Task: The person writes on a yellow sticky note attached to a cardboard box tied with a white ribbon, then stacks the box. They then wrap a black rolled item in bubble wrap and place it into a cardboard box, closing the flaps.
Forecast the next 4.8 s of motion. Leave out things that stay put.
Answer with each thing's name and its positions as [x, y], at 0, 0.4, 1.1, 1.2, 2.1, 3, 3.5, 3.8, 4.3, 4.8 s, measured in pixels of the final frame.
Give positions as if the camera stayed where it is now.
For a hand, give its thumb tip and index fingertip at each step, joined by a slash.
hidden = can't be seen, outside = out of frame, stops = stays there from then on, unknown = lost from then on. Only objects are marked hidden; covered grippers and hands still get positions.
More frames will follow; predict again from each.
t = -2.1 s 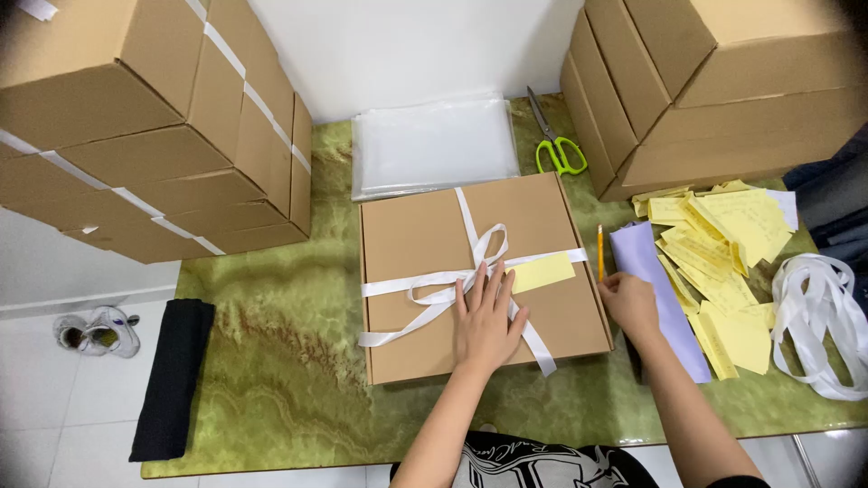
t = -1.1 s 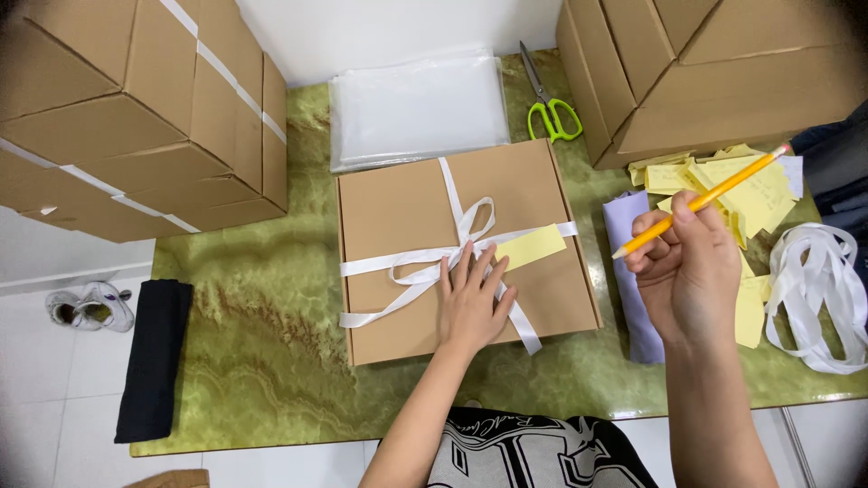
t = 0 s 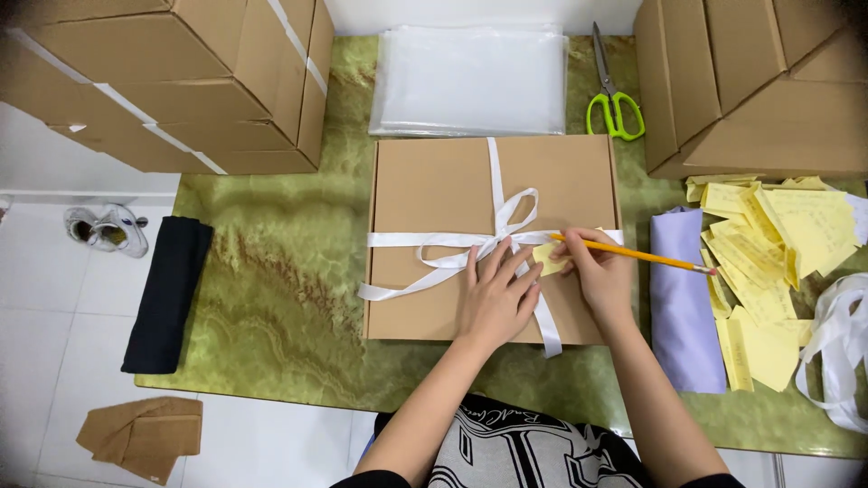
yellow pencil: [633, 253] [619, 250] [602, 238] [601, 236] [610, 239] [615, 239] [618, 239] [648, 246] [626, 255] [621, 256]
right hand: [568, 233]/[566, 231] [550, 241]/[551, 237] [550, 243]/[549, 247] [548, 241]/[549, 245] [557, 243]/[556, 249] [560, 240]/[560, 247] [563, 239]/[563, 246] [581, 228]/[582, 219] [562, 254]/[559, 247] [560, 252]/[557, 248]

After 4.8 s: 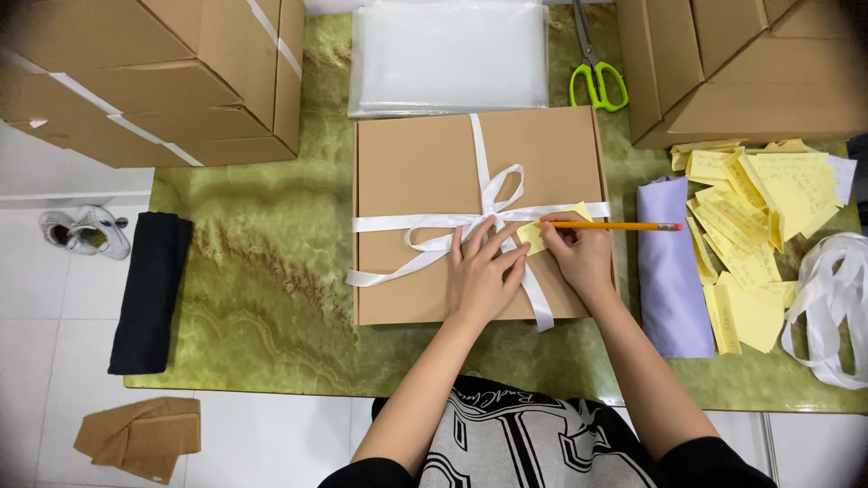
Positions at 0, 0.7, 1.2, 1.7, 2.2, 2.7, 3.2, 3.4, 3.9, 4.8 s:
yellow pencil: [608, 225] [613, 223] [616, 224] [620, 223] [623, 224] [623, 222] [626, 226] [626, 223] [632, 239] [621, 233]
right hand: [547, 225]/[544, 222] [552, 225]/[549, 221] [553, 227]/[550, 223] [556, 226]/[553, 222] [559, 222]/[555, 220] [561, 222]/[557, 219] [560, 222]/[556, 217] [564, 220]/[559, 215] [561, 227]/[560, 218] [556, 227]/[551, 223]

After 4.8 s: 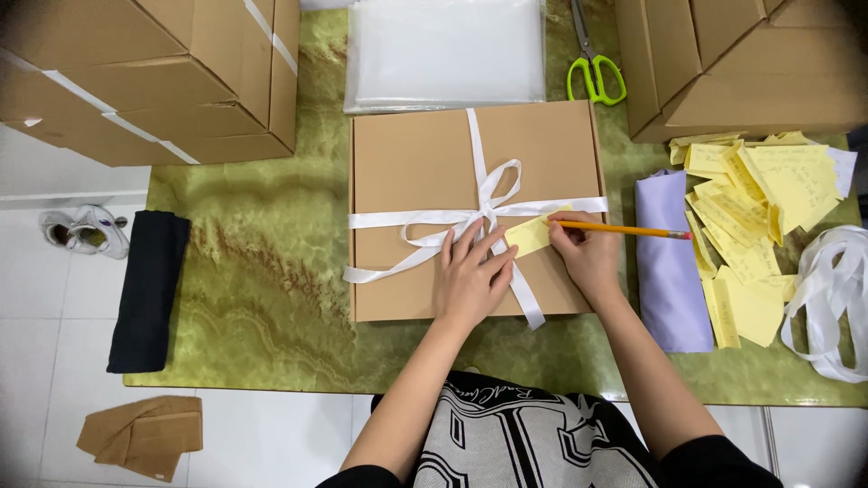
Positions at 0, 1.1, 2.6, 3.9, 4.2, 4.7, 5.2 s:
yellow pencil: [620, 229] [624, 227] [628, 234] [594, 233] [593, 234] [617, 220] [662, 233]
right hand: [555, 223]/[550, 219] [560, 219]/[557, 213] [568, 217]/[565, 211] [532, 238]/[525, 234] [532, 238]/[527, 234] [545, 228]/[540, 224] [591, 222]/[588, 217]

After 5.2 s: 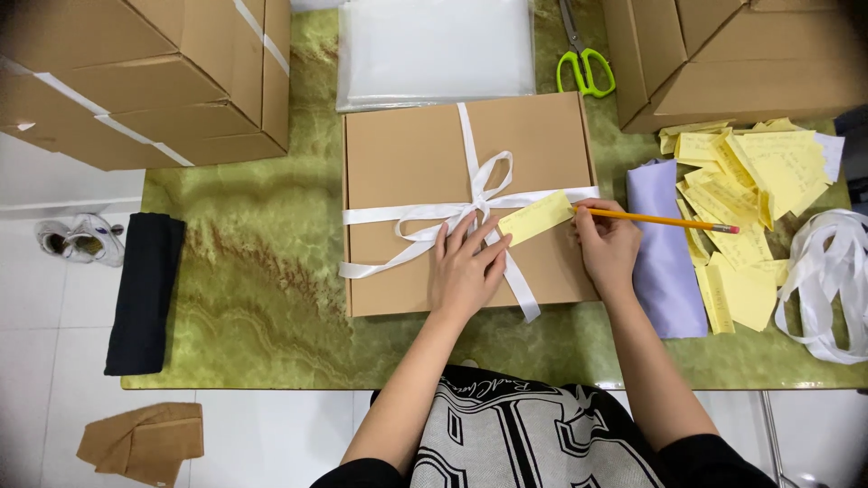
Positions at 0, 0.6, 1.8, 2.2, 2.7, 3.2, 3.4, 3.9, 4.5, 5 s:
yellow pencil: [652, 218] [658, 215] [604, 217] [594, 214] [595, 216] [595, 213] [594, 215] [594, 216] [597, 220] [602, 213]
right hand: [583, 210]/[580, 206] [581, 211]/[578, 208] [532, 225]/[532, 215] [529, 226]/[529, 221] [528, 228]/[526, 224] [530, 225]/[527, 219] stops

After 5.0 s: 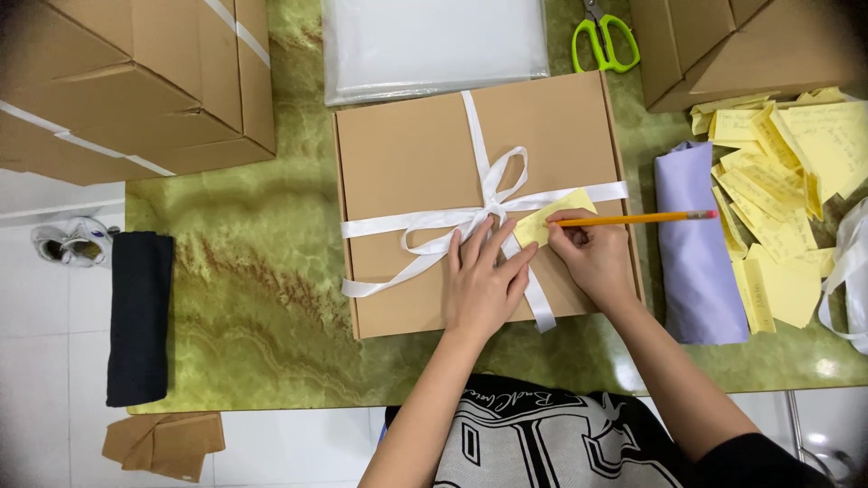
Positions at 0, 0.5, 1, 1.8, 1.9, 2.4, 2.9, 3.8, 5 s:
yellow pencil: [632, 218] [640, 210] [643, 210] [645, 200] [644, 203] [647, 206] [648, 206] [655, 206] [653, 192]
right hand: [555, 228]/[551, 224] [560, 224]/[556, 220] [562, 220]/[556, 217] [566, 220]/[564, 214] [566, 218]/[563, 213] [570, 217]/[567, 213] [571, 215]/[567, 209] [582, 211]/[577, 207] [636, 243]/[647, 258]

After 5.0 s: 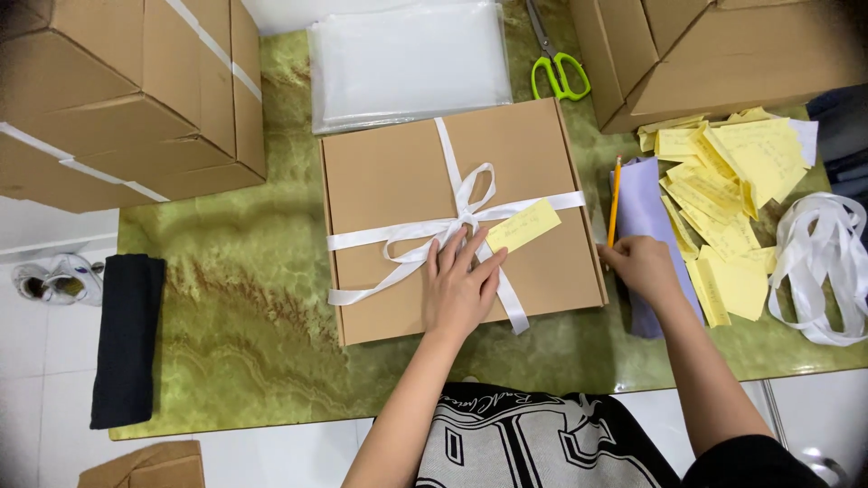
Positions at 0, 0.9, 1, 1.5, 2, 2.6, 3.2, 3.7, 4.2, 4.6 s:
yellow pencil: [614, 206] hidden hidden hidden [620, 236] stops
yellow sticky note: [523, 226] [523, 233] [522, 233] [522, 229] [555, 151] [510, 149] stops
left hand: [494, 267]/[504, 253] [495, 273]/[505, 259] [495, 273]/[504, 260] [494, 273]/[504, 260] [437, 182]/[435, 166] [460, 155]/[446, 110] [440, 132]/[442, 119] [435, 129]/[441, 125] [420, 116]/[428, 124] [428, 117]/[424, 129]
right hand: [601, 251]/[612, 264] [548, 217]/[549, 207] [548, 219]/[549, 205] [549, 215]/[551, 200] [591, 147]/[598, 138] [550, 141]/[550, 127] [546, 142]/[546, 129] stops

